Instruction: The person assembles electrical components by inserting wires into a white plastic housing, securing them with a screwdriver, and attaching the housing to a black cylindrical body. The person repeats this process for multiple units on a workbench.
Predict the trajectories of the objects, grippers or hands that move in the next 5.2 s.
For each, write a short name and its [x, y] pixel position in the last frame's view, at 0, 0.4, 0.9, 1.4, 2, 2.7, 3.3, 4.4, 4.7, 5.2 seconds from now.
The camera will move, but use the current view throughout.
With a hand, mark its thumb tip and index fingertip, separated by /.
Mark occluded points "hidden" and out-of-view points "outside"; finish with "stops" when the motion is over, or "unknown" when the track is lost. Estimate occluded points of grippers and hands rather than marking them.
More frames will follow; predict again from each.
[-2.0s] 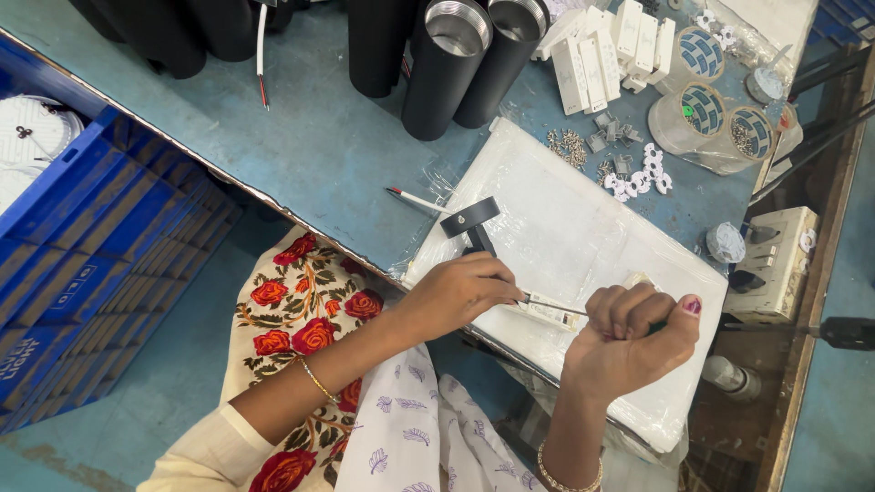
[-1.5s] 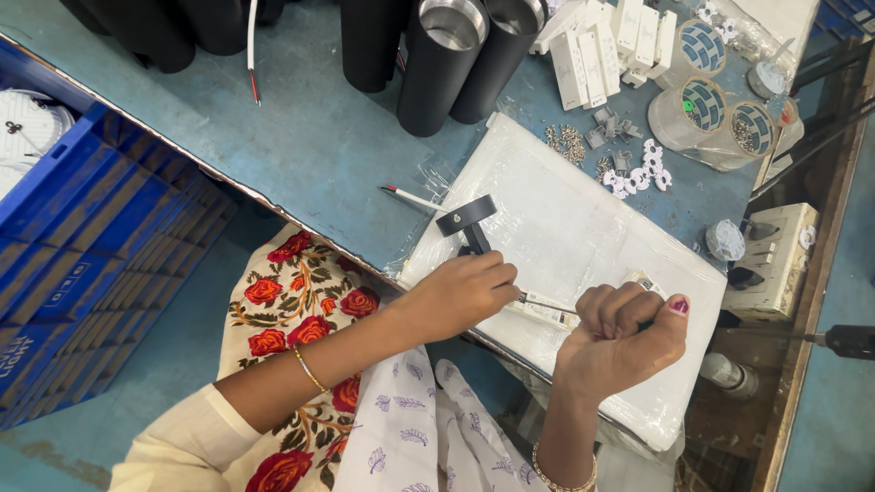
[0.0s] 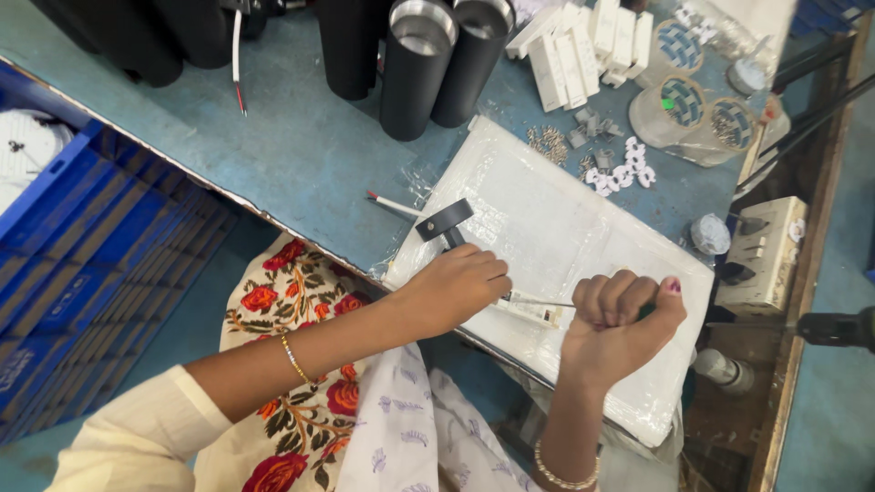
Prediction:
green-handled screwdriver: [574, 306] [616, 268] [543, 272] stops
small grey terminal cover: hidden hidden [592, 110] [536, 269] [522, 292] [530, 279] [531, 276] [539, 288] stops
left hand: [489, 297]/[496, 294] [483, 295]/[492, 285] [489, 311]/[489, 290] [488, 310]/[486, 290] [486, 311]/[484, 291] [475, 287]/[477, 285] [486, 284]/[488, 279] [486, 291]/[485, 288] [489, 294]/[483, 293] [473, 295]/[475, 291]
right hand: [679, 282]/[636, 324] [613, 201]/[602, 219] [584, 135]/[581, 120] [541, 276]/[525, 267] [519, 311]/[526, 266] [519, 291]/[539, 265] [519, 280]/[544, 262] [525, 290]/[551, 277] [525, 290]/[549, 277] [520, 293]/[544, 278]

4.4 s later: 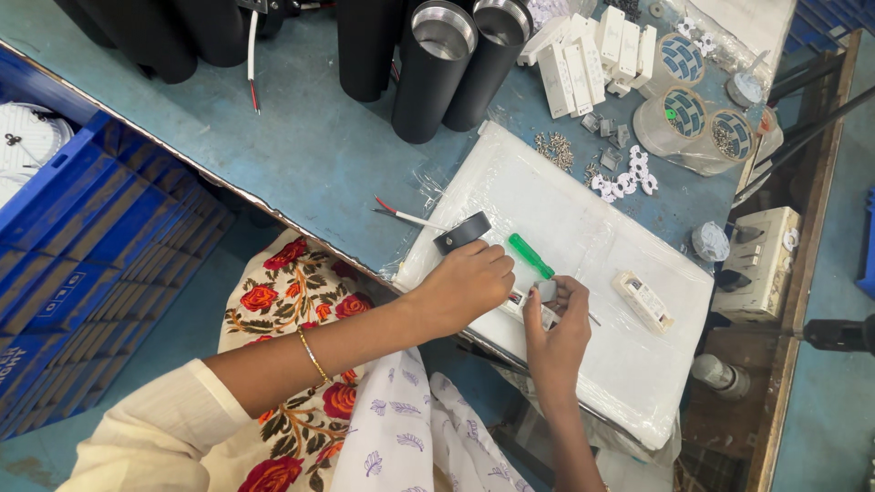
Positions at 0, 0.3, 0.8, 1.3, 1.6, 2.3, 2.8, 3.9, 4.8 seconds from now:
small grey terminal cover: [545, 290] [547, 289] [541, 292] [543, 288] [542, 287] [519, 297] [517, 294] [545, 281] [519, 297]
right hand: [532, 292]/[557, 280] [532, 292]/[556, 280] [528, 294]/[551, 281] [531, 291]/[552, 279] [529, 291]/[550, 277] [513, 314]/[521, 283] [510, 310]/[517, 281] [529, 283]/[554, 269] [508, 306]/[520, 282]

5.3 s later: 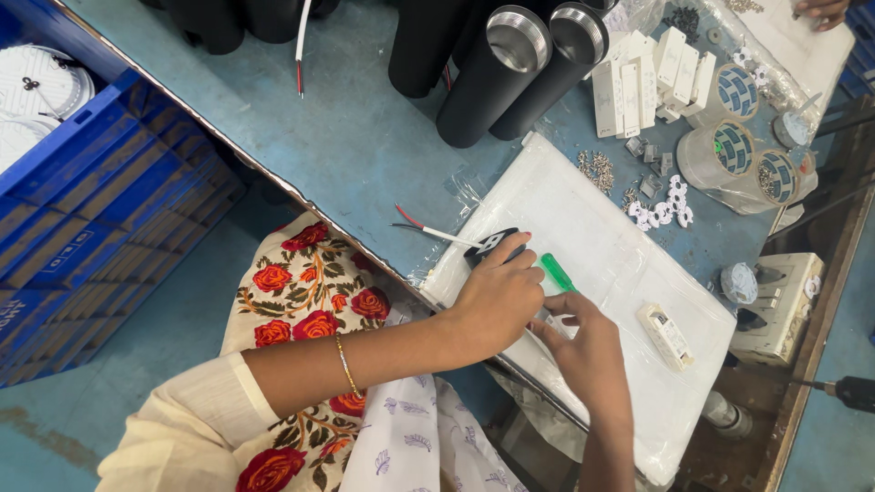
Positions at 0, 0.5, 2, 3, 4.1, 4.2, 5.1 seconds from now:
black round lamp mount with cable: [496, 251] [496, 256] [492, 264] [488, 257] [489, 260] [489, 261] [492, 273]
black cylindrical lamp body: [209, 21] [209, 21] [209, 21] [209, 21] [209, 21] [209, 21] outside
left hand: [519, 307]/[519, 306] [519, 310]/[532, 305] [513, 321]/[524, 314] [524, 307]/[539, 299] [525, 313]/[524, 302] [525, 316]/[530, 301] outside
right hand: [531, 323]/[544, 305] [527, 329]/[544, 307] [526, 334]/[541, 308] [532, 333]/[543, 301] [546, 327]/[550, 291] [545, 328]/[551, 293] [476, 311]/[523, 243]

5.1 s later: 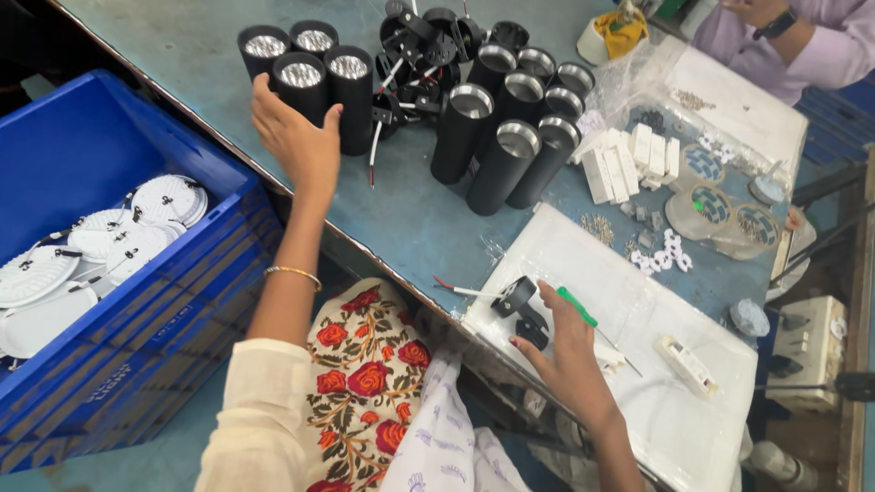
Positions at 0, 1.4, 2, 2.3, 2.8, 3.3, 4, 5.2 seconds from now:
black round lamp mount with cable: [521, 309] [688, 381] [681, 367] stops
white plastic driver housing: [588, 353] [600, 356] [619, 315] stops
small grey terminal cover: hidden [618, 365] [631, 340] stops
black cylindrical lamp body: [304, 98] [404, 215] [483, 274] [491, 278] [500, 292] [498, 281] [481, 256] [495, 279]
left hand: [340, 107]/[261, 75] [395, 215]/[364, 179] [483, 254]/[454, 244] [479, 255]/[460, 248] [491, 286]/[456, 270] [495, 264]/[457, 256] [471, 243]/[435, 242] [471, 275]/[452, 245]
right hand: [510, 342]/[543, 282] [668, 389]/[702, 396] [553, 352]/[571, 322] [534, 324]/[542, 308] [554, 314]/[560, 306] [562, 324]/[558, 323] [561, 297]/[560, 287] [589, 293]/[589, 277]

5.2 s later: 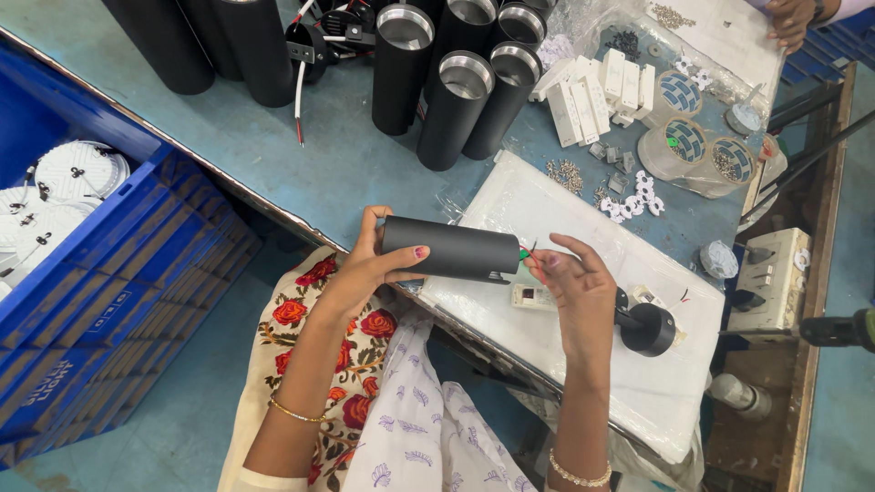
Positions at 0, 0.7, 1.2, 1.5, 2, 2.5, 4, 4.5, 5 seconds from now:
green-handled screwdriver: [554, 271] [554, 271] [554, 271] [554, 271] [554, 271] [575, 270] [573, 333] [562, 328] [559, 327]
white plastic driver housing: [537, 297] [537, 297] [537, 297] [537, 297] [553, 315] [523, 318] stops
left hand: [420, 249]/[399, 215] [410, 251]/[380, 217] [439, 260]/[404, 218] [492, 278]/[513, 247] [502, 286]/[510, 273] [501, 303]/[494, 294] [494, 333]/[488, 324] stops
right hand: [551, 257]/[551, 239] [532, 268]/[529, 262] [506, 293]/[504, 287] [506, 291]/[504, 285] [542, 340]/[540, 308] [544, 256]/[549, 241] [680, 324]/[636, 355] [653, 327]/[621, 359] [628, 324]/[619, 355]

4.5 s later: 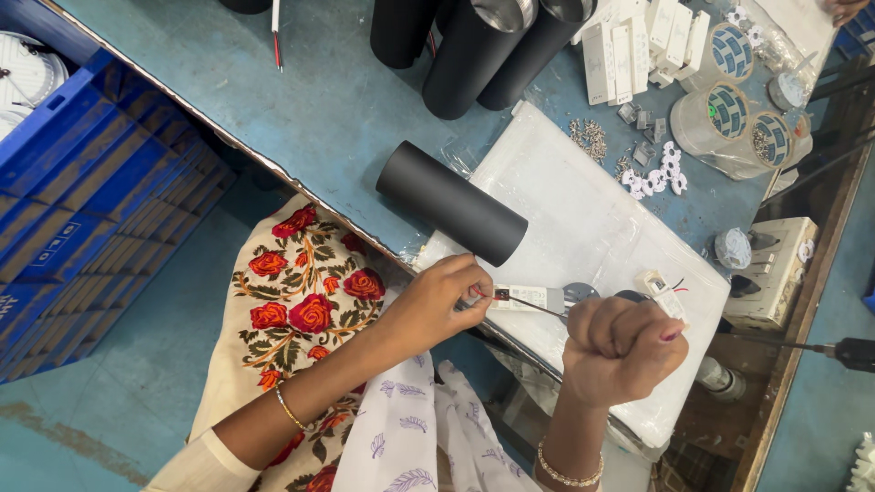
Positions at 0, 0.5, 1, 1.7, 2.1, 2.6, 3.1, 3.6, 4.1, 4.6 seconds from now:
green-handled screwdriver: [574, 318] [571, 317] [567, 313] [576, 304] [576, 304] [574, 305] [570, 297] [568, 296] [617, 283] [588, 236]
left hand: [485, 305]/[481, 294] [486, 305]/[482, 292] [488, 302]/[484, 293] [460, 264]/[475, 254] [459, 270]/[490, 254] [490, 285]/[487, 276] [488, 292]/[487, 284] [490, 293]/[484, 289] [485, 292]/[487, 284] [494, 308]/[485, 287]
right hand: [684, 333]/[634, 356] [654, 326]/[631, 351] [652, 315]/[625, 345] [676, 307]/[638, 338] [675, 306]/[639, 337] [669, 308]/[637, 339] [654, 277]/[629, 319] [654, 273]/[629, 315] [685, 251]/[653, 290] [606, 122]/[616, 126]

